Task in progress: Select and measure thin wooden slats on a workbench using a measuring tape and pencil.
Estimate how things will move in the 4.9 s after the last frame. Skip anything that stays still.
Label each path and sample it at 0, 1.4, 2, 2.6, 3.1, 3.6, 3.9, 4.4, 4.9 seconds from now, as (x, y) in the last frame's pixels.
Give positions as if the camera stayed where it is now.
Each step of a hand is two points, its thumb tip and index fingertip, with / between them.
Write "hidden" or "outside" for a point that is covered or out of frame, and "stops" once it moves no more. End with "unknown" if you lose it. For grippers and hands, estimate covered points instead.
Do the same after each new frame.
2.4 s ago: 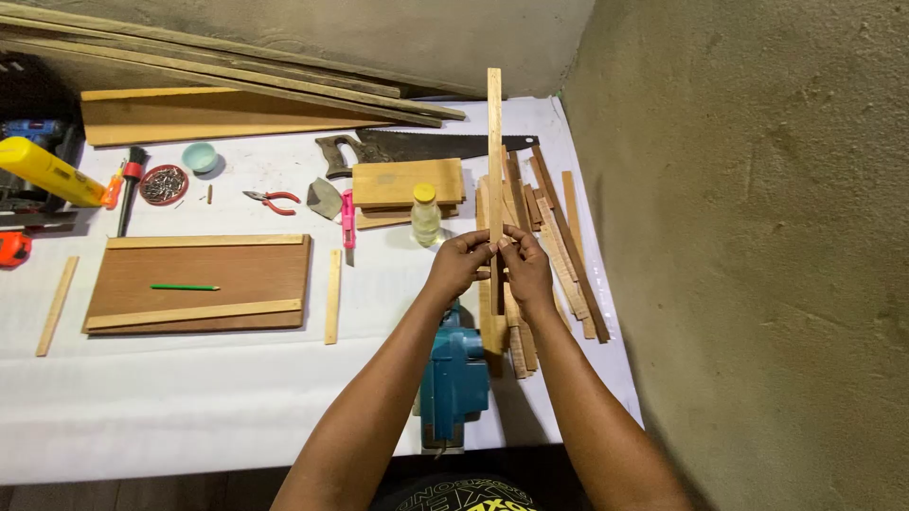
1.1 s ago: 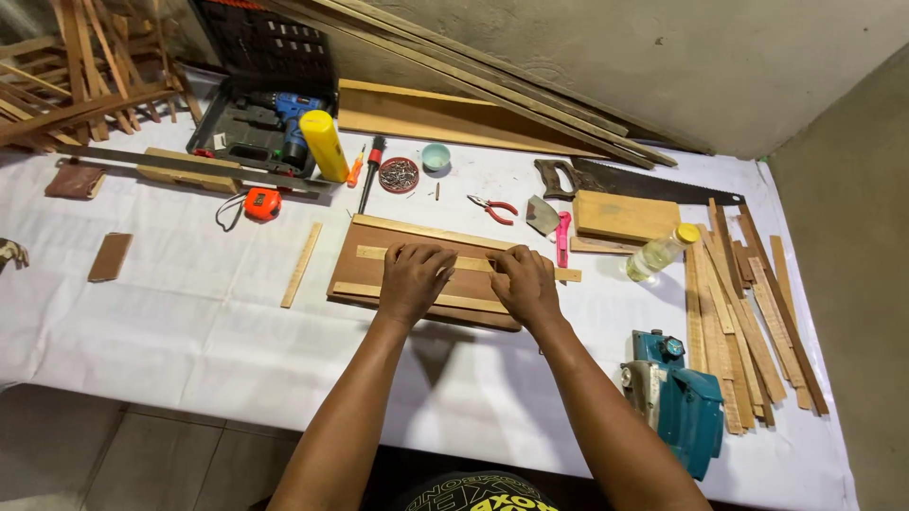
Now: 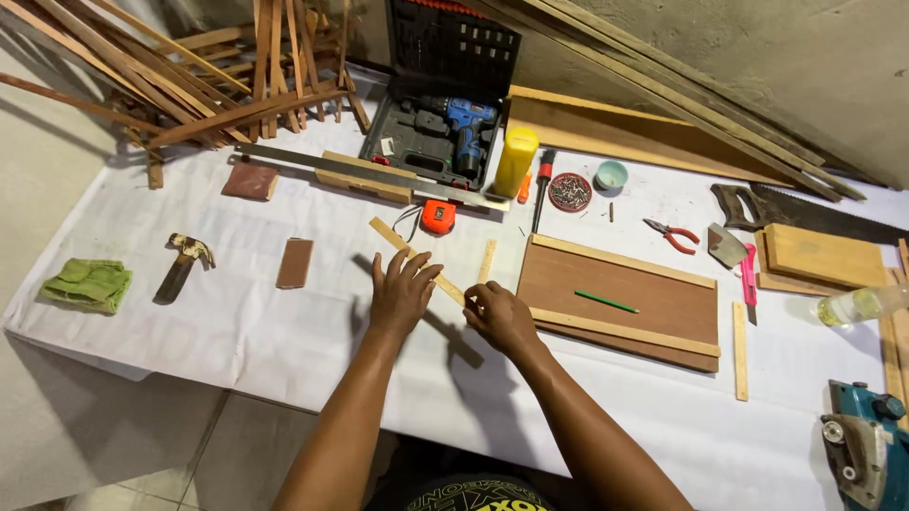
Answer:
long light wooden slat: (435, 275) (375, 279) (371, 271) (371, 259) (371, 259) (364, 262) (368, 257) (377, 263) (378, 273)
small folded brown sandpaper: (294, 263) (294, 263) (294, 253) (295, 243) (333, 248) (361, 277) (361, 266) (340, 205) (335, 199)
left hand: (434, 285)/(438, 267) (359, 268)/(371, 253) (343, 258)/(337, 231) (319, 267)/(307, 240) (359, 265)/(351, 251) (373, 308)/(366, 282) (375, 293)/(368, 272) (357, 238)/(351, 216) (355, 236)/(350, 212)
right hand: (465, 312)/(470, 300) (369, 300)/(381, 292) (369, 281)/(373, 269) (320, 267)/(325, 250) (374, 260)/(369, 240) (378, 305)/(373, 278) (380, 294)/(373, 269) (366, 235)/(356, 211) (359, 230)/(352, 206)

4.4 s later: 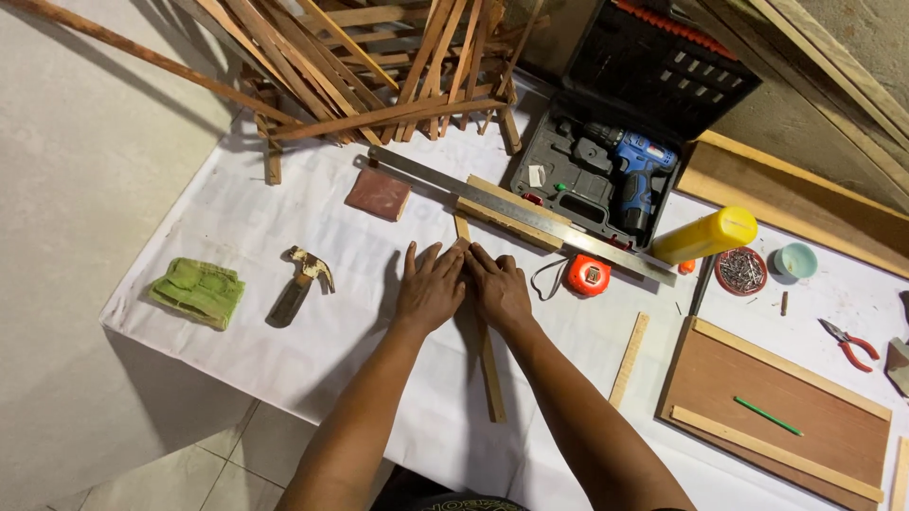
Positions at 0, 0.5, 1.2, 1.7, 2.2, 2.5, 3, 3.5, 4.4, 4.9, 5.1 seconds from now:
long light wooden slat: (479, 315) (475, 323) (474, 346) (467, 328) (410, 323) (413, 334) (465, 332) (470, 322) (463, 322) (473, 323) (465, 317)
small folded brown sandpaper: (466, 257) (464, 249) (472, 327) (467, 313) (425, 311) (432, 328) (490, 348) (468, 323) (530, 356) (448, 313) (486, 326)
left hand: (463, 283)/(458, 254) (458, 277)/(456, 247) (477, 388)/(450, 320) (466, 362)/(444, 298) (399, 345)/(414, 302) (386, 351)/(406, 328) (441, 331)/(460, 324) (431, 344)/(453, 315) (419, 348)/(436, 308) (412, 331)/(434, 304) (409, 331)/(426, 298)
right hand: (474, 283)/(467, 251) (468, 276)/(463, 244) (491, 348)/(473, 318) (478, 343)/(470, 306) (427, 334)/(435, 308) (436, 351)/(441, 328) (473, 362)/(501, 342) (446, 340)/(467, 312) (494, 356)/(535, 339) (424, 332)/(450, 304) (460, 348)/(489, 316)

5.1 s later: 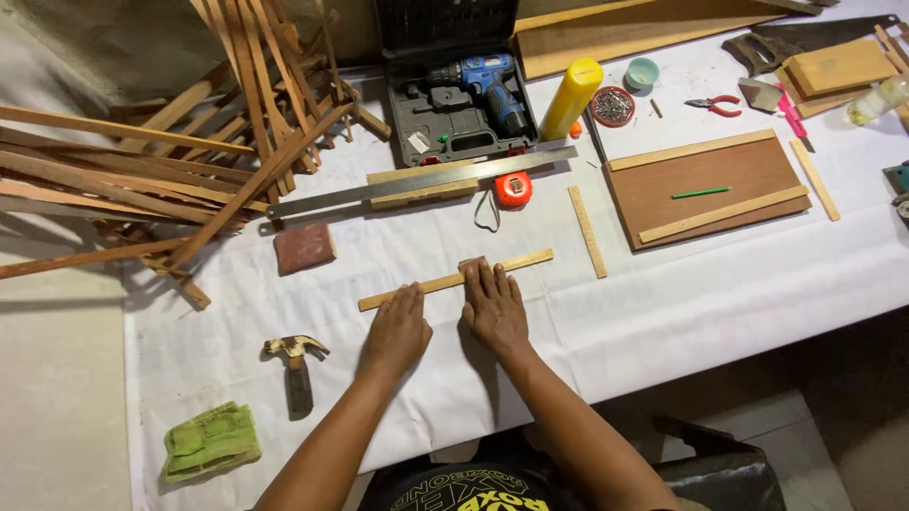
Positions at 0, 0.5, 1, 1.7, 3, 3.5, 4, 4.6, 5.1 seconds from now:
long light wooden slat: (456, 280) (448, 282) (471, 273) (445, 282) (454, 282) (478, 279) (455, 283) (475, 281) (473, 281)
small folded brown sandpaper: (476, 274) (518, 266) (447, 281) (534, 265) (532, 264) (459, 286) (531, 269) (469, 286) (497, 279)
left hand: (423, 321)/(417, 288) (422, 322)/(409, 290) (431, 316)/(433, 282) (422, 320)/(414, 289) (423, 326)/(422, 291) (441, 312)/(441, 288) (419, 317)/(420, 294) (438, 315)/(438, 292) (436, 317)/(434, 290)
right hand: (468, 305)/(472, 265) (502, 293)/(513, 255) (440, 310)/(442, 274) (518, 290)/(530, 253) (520, 291)/(528, 253) (454, 313)/(453, 279) (521, 297)/(528, 260) (461, 313)/(465, 279) (493, 308)/(495, 271)

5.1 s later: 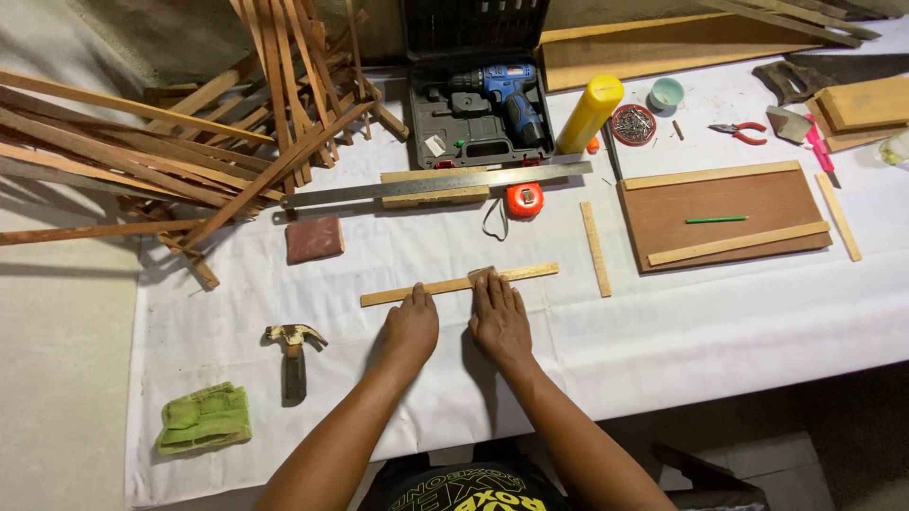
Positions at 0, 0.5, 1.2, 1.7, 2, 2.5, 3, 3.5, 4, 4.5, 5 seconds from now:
small folded brown sandpaper: (484, 284) (529, 277) (444, 303) (441, 284) (449, 276) (371, 292) (421, 285) (435, 287) (376, 298) (455, 285) (366, 303)
left hand: (421, 317)/(421, 290) (414, 323)/(414, 293) (438, 322)/(429, 294) (482, 304)/(450, 273) (488, 301)/(460, 269) (423, 316)/(380, 282) (475, 324)/(432, 278) (477, 314)/(443, 277) (427, 331)/(386, 289) (486, 323)/(466, 281) (406, 334)/(371, 291)
right hand: (478, 313)/(483, 275) (515, 306)/(526, 266) (470, 303)/(463, 275) (493, 300)/(478, 280) (492, 301)/(484, 271) (505, 296)/(492, 268) (502, 299)/(487, 270) (502, 296)/(489, 270) (498, 298)/(488, 272) (484, 304)/(473, 277) (499, 300)/(486, 273)

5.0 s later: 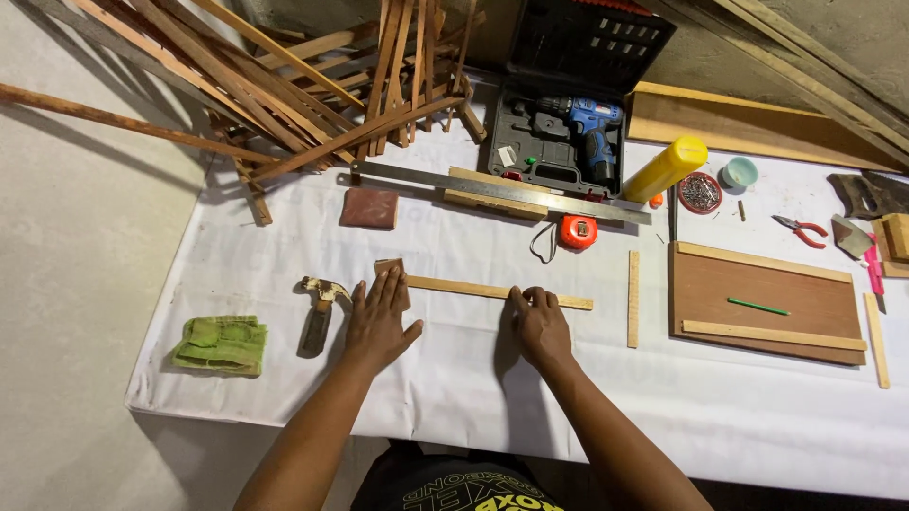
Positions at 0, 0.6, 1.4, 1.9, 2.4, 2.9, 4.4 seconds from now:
small folded brown sandpaper: (392, 282) (493, 291) (456, 290) (488, 294) (406, 282) (497, 290) (431, 287)
left hand: (421, 323)/(399, 273) (511, 349)/(504, 290) (485, 340)/(467, 284) (508, 345)/(498, 290) (440, 330)/(418, 278) (513, 348)/(508, 291) (458, 334)/(440, 280)

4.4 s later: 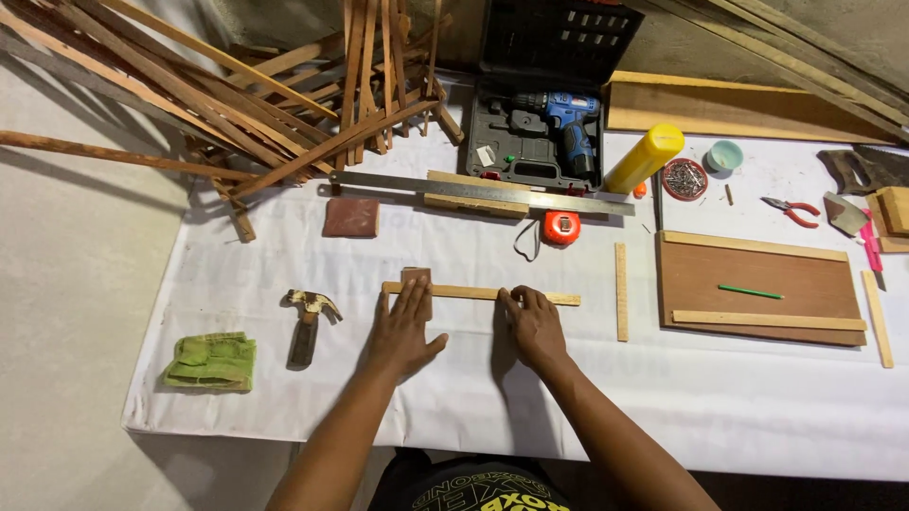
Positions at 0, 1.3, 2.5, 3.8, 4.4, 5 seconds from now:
small folded brown sandpaper: (416, 291) (388, 292) (389, 293) (483, 292) (520, 304) (477, 332)
left hand: (446, 337)/(425, 283) (417, 339)/(396, 285) (423, 339)/(400, 287) (457, 327)/(465, 293) (461, 320)/(464, 298) (453, 316)/(458, 296)
right hand: (513, 316)/(501, 289) (521, 322)/(507, 291) (516, 321)/(511, 292) (466, 321)/(481, 289) (493, 336)/(517, 300) (459, 356)/(471, 332)

